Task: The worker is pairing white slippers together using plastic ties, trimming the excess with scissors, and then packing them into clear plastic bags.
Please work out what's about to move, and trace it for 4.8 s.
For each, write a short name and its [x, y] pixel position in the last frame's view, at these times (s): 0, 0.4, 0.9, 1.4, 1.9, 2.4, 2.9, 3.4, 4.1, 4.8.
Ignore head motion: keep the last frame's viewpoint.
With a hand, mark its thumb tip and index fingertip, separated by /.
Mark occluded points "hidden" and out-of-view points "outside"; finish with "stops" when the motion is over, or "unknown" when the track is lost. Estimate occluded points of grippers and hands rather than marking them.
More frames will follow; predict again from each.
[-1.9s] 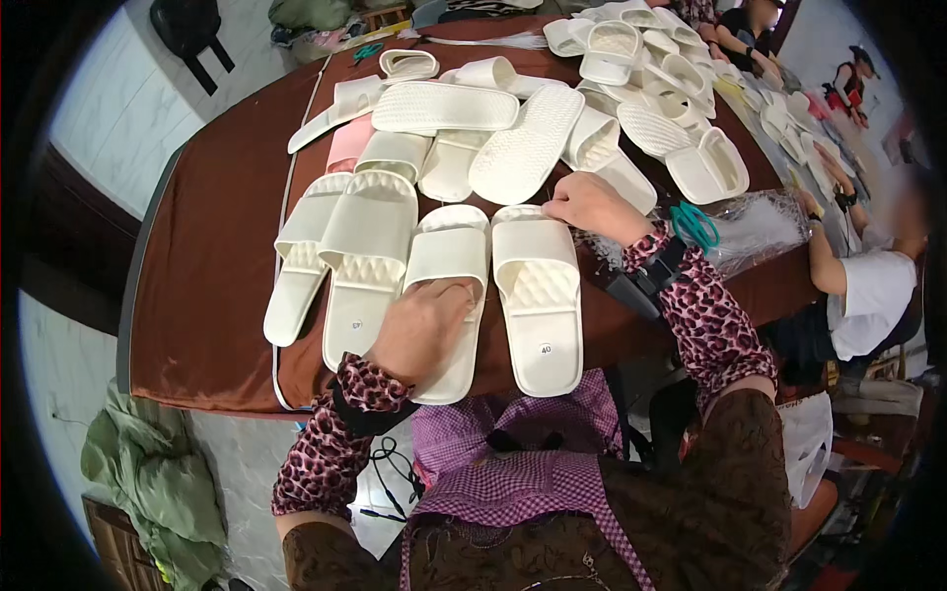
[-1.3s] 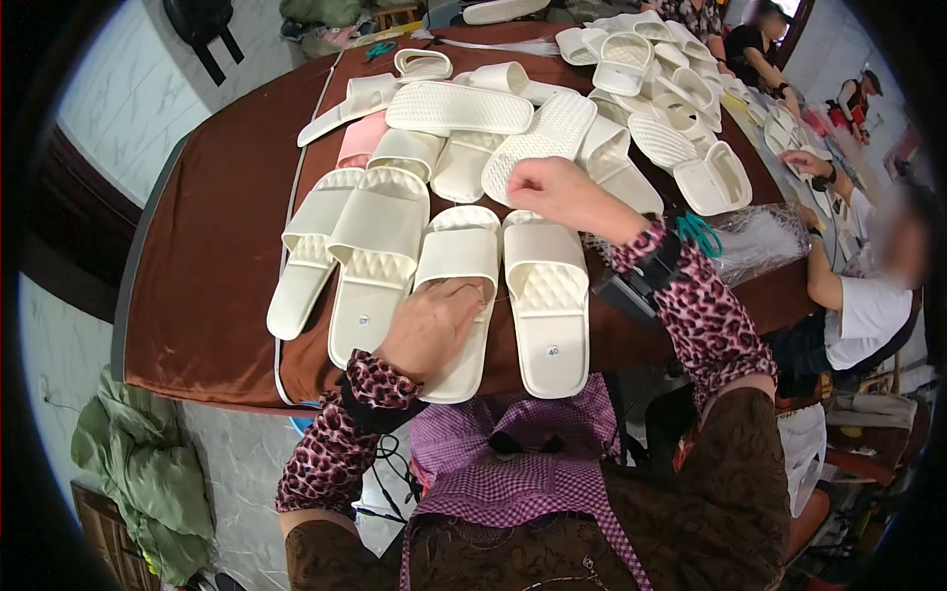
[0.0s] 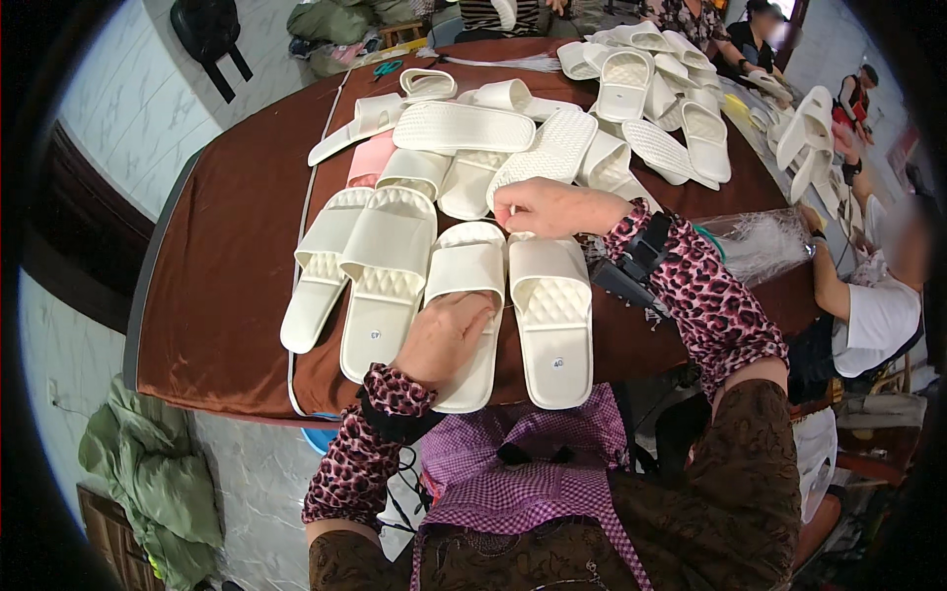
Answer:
white slipper: [465, 307] [467, 308] [466, 308] [466, 309] [466, 304] [488, 304] stops
clear plastic tie: hidden hidden hidden hidden hidden [501, 185] [515, 197] [517, 205] [508, 205] [509, 203]
left hand: [487, 314]/[488, 306] [486, 314]/[490, 307] [485, 314]/[488, 307] [487, 315]/[487, 310] [488, 323]/[496, 302] [485, 204]/[487, 180] [506, 204]/[508, 209] [509, 210]/[517, 208] [490, 197]/[500, 195] [492, 199]/[499, 199]
right hand: [512, 226]/[512, 225] [510, 239]/[512, 237] [492, 229]/[497, 228] [493, 241]/[493, 242] [509, 190]/[509, 188] [522, 176]/[519, 173] [533, 197]/[532, 190] [531, 202]/[525, 192] [520, 212]/[519, 210] [521, 219]/[518, 214]

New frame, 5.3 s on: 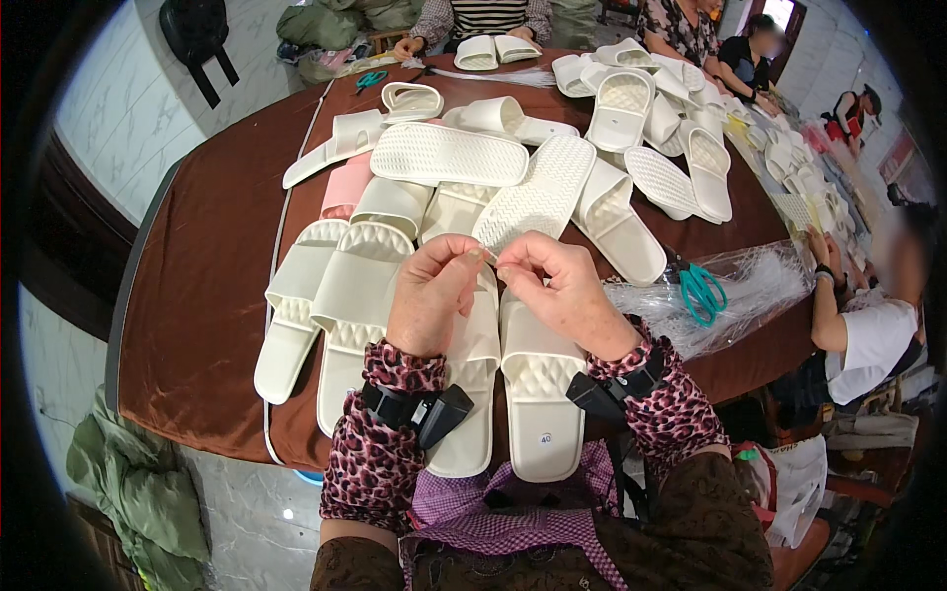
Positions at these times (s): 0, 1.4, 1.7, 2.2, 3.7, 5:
white slipper: [469, 369] [469, 369] [469, 369] [515, 248] [686, 146] [686, 146]
white slipper: [543, 380] [543, 380] [543, 380] [624, 277] [721, 195] [721, 195]
white slipper: [357, 307] [357, 307] [357, 307] [357, 307] [389, 336] [495, 332]
white slipper: [296, 310] [296, 310] [296, 310] [296, 310] [309, 318] [398, 354]
left hand: [474, 253]/[480, 254] [469, 279]/[480, 275] [452, 263]/[460, 251] [312, 390]/[314, 365] [324, 363]/[288, 325] [384, 397]/[375, 370]
right hand: [507, 274]/[504, 269] [497, 282]/[500, 277] [514, 252]/[514, 249] [664, 67]/[649, 65] [423, 318]/[390, 276] [548, 317]/[521, 275]

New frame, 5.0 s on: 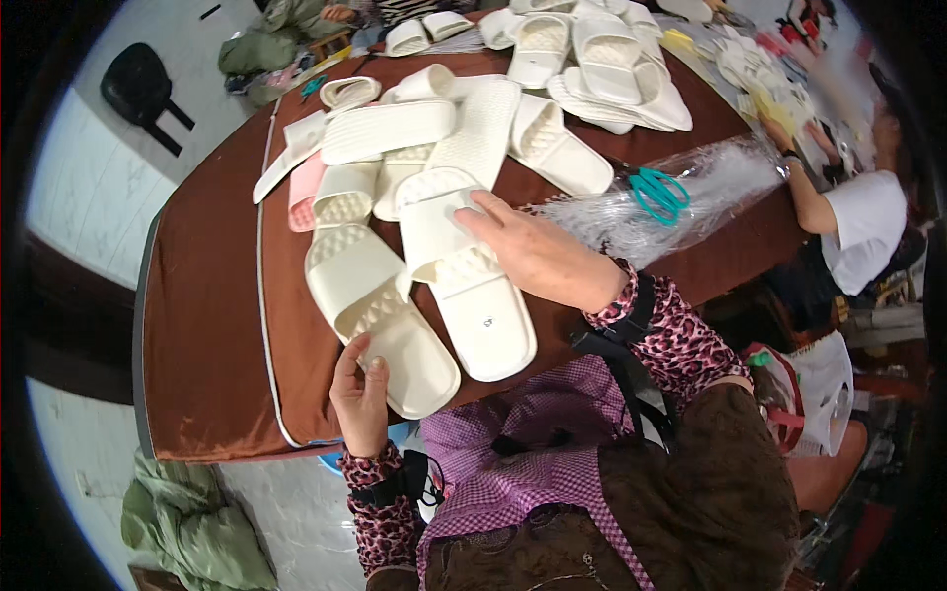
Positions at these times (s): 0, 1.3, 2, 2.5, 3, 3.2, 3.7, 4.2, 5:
clear plastic tie: hidden hidden [529, 301] [516, 328] [532, 307] [529, 290] hidden hidden [444, 194]
left hand: [374, 360]/[362, 337] [345, 369]/[344, 354] [397, 390]/[397, 374] [451, 395]/[443, 380] [340, 381]/[347, 355] [372, 397]/[370, 371] [384, 400]/[388, 394] [420, 332]/[386, 287] [434, 317]/[393, 272]
right hand: [508, 247]/[472, 212] [623, 241]/[620, 228] [448, 403]/[448, 396] [418, 469]/[411, 455] [522, 362]/[511, 348] [529, 398]/[510, 383] [505, 378]/[502, 373] [476, 292]/[468, 285] [471, 172]/[495, 175]

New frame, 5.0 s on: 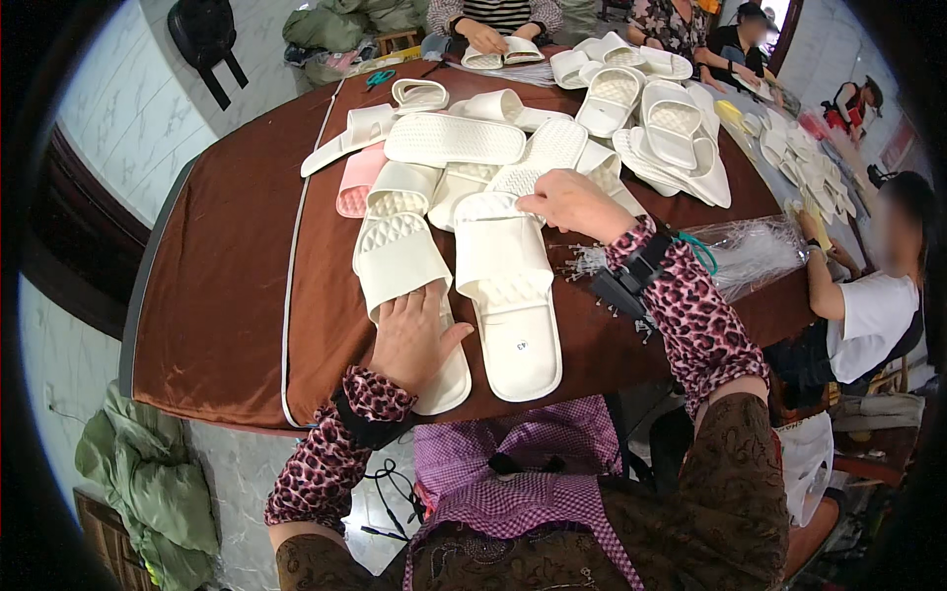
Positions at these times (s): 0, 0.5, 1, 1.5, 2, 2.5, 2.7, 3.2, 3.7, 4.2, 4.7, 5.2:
right hand: [526, 201]/[546, 209] [531, 208]/[549, 212] [520, 203]/[550, 211] [532, 203]/[547, 213] [551, 211]/[559, 216] [517, 334]/[507, 307] [503, 323]/[490, 291] [527, 196]/[533, 201] [510, 199]/[518, 197] [494, 176]/[500, 178] [408, 217]/[421, 223] [413, 167]/[418, 175]

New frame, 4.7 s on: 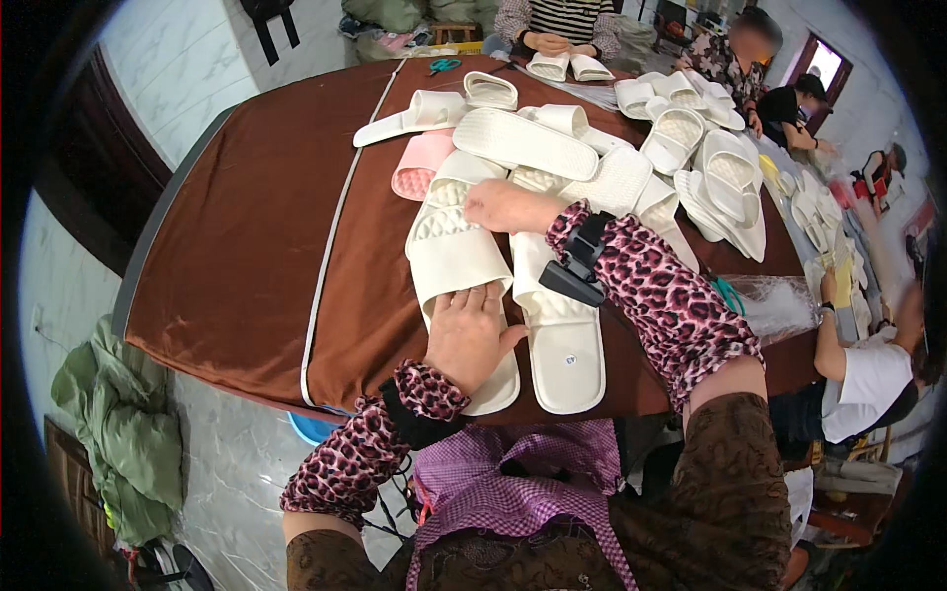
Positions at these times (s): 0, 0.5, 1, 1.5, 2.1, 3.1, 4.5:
white slipper: [463, 300] [468, 302] [496, 315] stops
left hand: [518, 329]/[495, 285] [514, 330]/[502, 289] [544, 222]/[546, 216] [519, 221]/[528, 219] [523, 225]/[532, 228] [530, 231]/[532, 230] [531, 239]/[531, 242]
right hand: [466, 211]/[477, 220] [490, 163]/[490, 172] [559, 196]/[551, 204] [558, 220]/[550, 214] [559, 222]/[551, 218] [558, 228]/[557, 222] [546, 236]/[549, 232]

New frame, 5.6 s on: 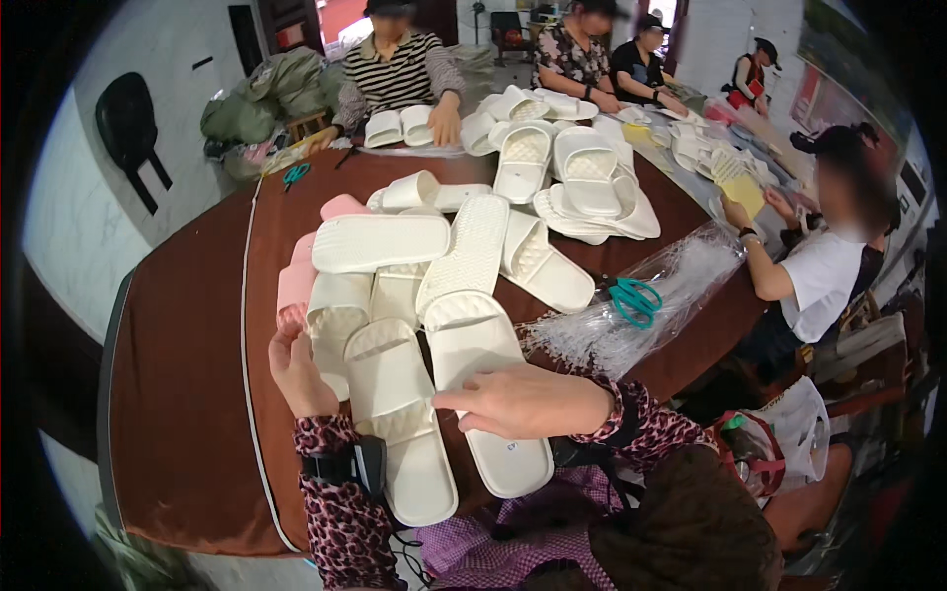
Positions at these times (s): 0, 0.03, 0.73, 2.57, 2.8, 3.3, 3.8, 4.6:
white slipper: [485, 389] [487, 392] [477, 358] hidden hidden hidden hidden hidden
white slipper: [336, 322] [339, 327] [344, 320] [302, 332] [298, 334] [301, 332] [298, 337] [296, 340]
white slipper: [380, 241] [380, 241] [380, 241] [324, 280] [327, 319] stops
white slipper: [398, 291] [398, 291] [398, 291] [398, 291] [398, 291] [413, 280] [469, 170] [424, 281]
white slipper: [426, 192] [426, 192] [426, 192] [426, 192] [426, 192] [426, 192] [408, 208] hidden
left hand: [305, 337]/[301, 325] [303, 336]/[297, 324] [320, 335]/[316, 327] [294, 350]/[286, 333] [294, 348]/[287, 333] [294, 350]/[286, 336] [294, 348]/[288, 334] [279, 341]/[259, 336]
right hand: [469, 424]/[459, 406] [468, 428]/[458, 407] [442, 416]/[440, 379] [389, 346]/[355, 309] [390, 351]/[360, 332] [448, 237]/[448, 230] [495, 150]/[476, 136] [461, 191]/[436, 144]

